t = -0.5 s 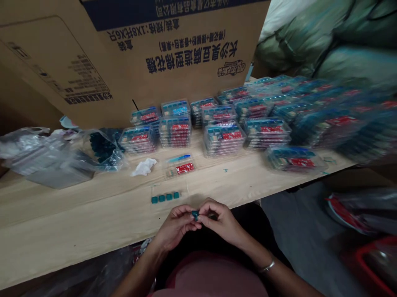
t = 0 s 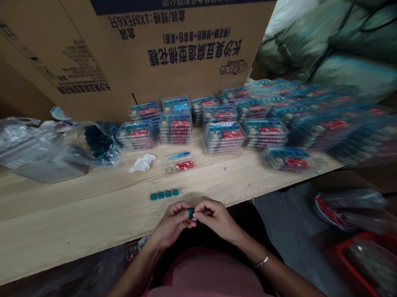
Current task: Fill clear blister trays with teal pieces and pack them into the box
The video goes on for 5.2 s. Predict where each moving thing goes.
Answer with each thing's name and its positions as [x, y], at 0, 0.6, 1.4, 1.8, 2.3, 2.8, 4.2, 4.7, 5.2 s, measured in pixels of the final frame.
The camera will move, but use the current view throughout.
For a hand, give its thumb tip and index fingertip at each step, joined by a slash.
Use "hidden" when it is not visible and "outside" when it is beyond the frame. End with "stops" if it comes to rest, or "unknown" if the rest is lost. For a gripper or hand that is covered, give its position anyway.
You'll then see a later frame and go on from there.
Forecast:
teal square piece: [191, 213] [180, 190] [231, 189] [249, 188] [258, 190] stops
clear blister tray with a row of teal pieces: [168, 192] [167, 194] [212, 186] [230, 185] [241, 188] stops
left hand: [193, 212]/[190, 211] [171, 204]/[170, 193] unknown
right hand: [193, 213]/[195, 216] [184, 192]/[183, 193] [225, 192]/[222, 190] [241, 191]/[236, 189] [242, 195]/[239, 191] [245, 194]/[242, 192] [248, 196]/[245, 194] [253, 193]/[251, 190] [249, 193]/[247, 189]

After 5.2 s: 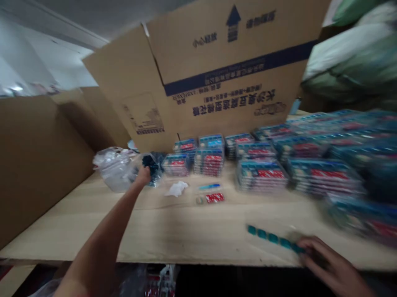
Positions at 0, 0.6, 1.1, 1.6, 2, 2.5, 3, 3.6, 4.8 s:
teal square piece: [297, 247] [297, 247] [314, 270] [287, 273] [290, 266] [295, 263] [285, 262] [234, 220] [236, 227]
clear blister tray with a row of teal pieces: [273, 238] [273, 238] [287, 257] [259, 270] [262, 257] [265, 253] [257, 253] [218, 222] [219, 237]
clear blister tray with red card and blue pen: [210, 194] [210, 193] [221, 228] [220, 230] [219, 230] [218, 230] [220, 239] stops
left hand: [154, 173]/[151, 171] [208, 206]/[206, 192] [205, 254]/[207, 239] [206, 242]/[207, 234] [196, 228]/[197, 233] [195, 224]/[195, 227] [176, 201]/[177, 187] [201, 222]/[197, 209] [197, 248]/[199, 234]
right hand: [297, 254]/[295, 248] [295, 268]/[291, 248] [321, 277]/[310, 266] [297, 278]/[286, 271] [298, 271]/[287, 263] [299, 271]/[291, 261] [288, 265]/[279, 256] [238, 222]/[236, 209] [268, 241]/[260, 225]

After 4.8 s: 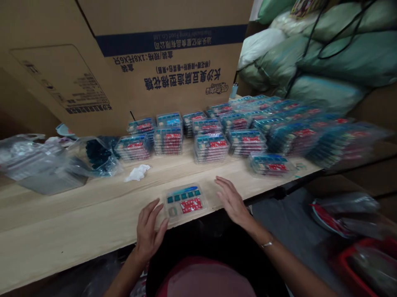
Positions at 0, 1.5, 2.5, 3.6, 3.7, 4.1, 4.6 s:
crumpled white tissue: [138, 173] [204, 205] hidden hidden hidden [151, 177] [142, 160]
left hand: [164, 219]/[165, 207] [211, 204]/[206, 205] [173, 197]/[187, 204] [154, 196]/[162, 191] [151, 192]/[159, 186] [128, 154]/[128, 147] [131, 150]/[131, 145]
right hand: [219, 194]/[213, 185] [206, 204]/[198, 190] [174, 225]/[173, 219] [157, 202]/[159, 204] [152, 201]/[153, 202] [147, 180]/[145, 178] [139, 163]/[138, 162]

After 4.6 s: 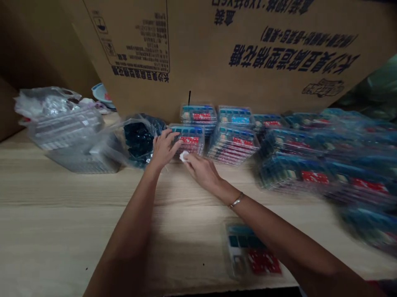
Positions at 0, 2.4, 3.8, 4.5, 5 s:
clear blister tray with a row of teal pieces: [249, 243] [249, 243] [258, 224] [182, 131] hidden
clear blister tray with red card and blue pen: [253, 253] [253, 253] [254, 229] [183, 136] [186, 139]
left hand: [180, 141]/[179, 134] [170, 167]/[173, 162] [166, 173]/[162, 163] [162, 174]/[163, 167] [169, 179]/[167, 175]

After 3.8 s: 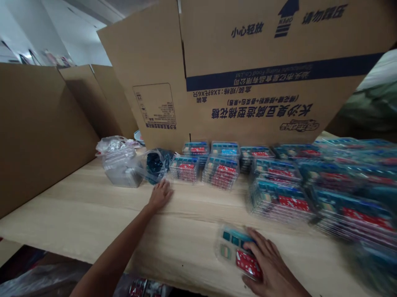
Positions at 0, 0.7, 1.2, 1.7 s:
clear blister tray with a row of teal pieces: [241, 245] [184, 160] hidden hidden
clear blister tray with red card and blue pen: [241, 252] [186, 163] [189, 166] [189, 166]
left hand: [171, 191]/[169, 183] [168, 191]/[170, 186] [172, 194]/[171, 192] [163, 225]/[160, 218]
right hand: [248, 273]/[242, 250] [184, 170]/[184, 159] unknown

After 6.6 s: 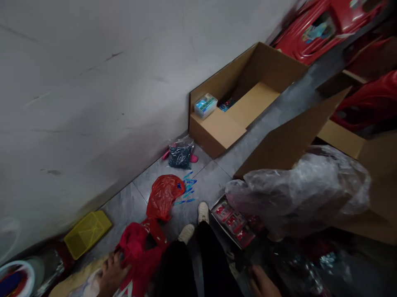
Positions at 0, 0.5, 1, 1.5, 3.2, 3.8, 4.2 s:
bunch of blue pens: [188, 185] [188, 185] [184, 189] hidden [179, 190] [176, 193] [176, 193]
blue pen: [190, 200] [190, 200] [190, 200] [190, 200] [190, 200] [180, 204] [185, 202]
left hand: [126, 262]/[121, 252] [176, 207]/[180, 206] [171, 187]/[170, 182] [167, 187]/[171, 180] [173, 194]/[175, 186] [172, 194]/[173, 188] [171, 191]/[174, 185]

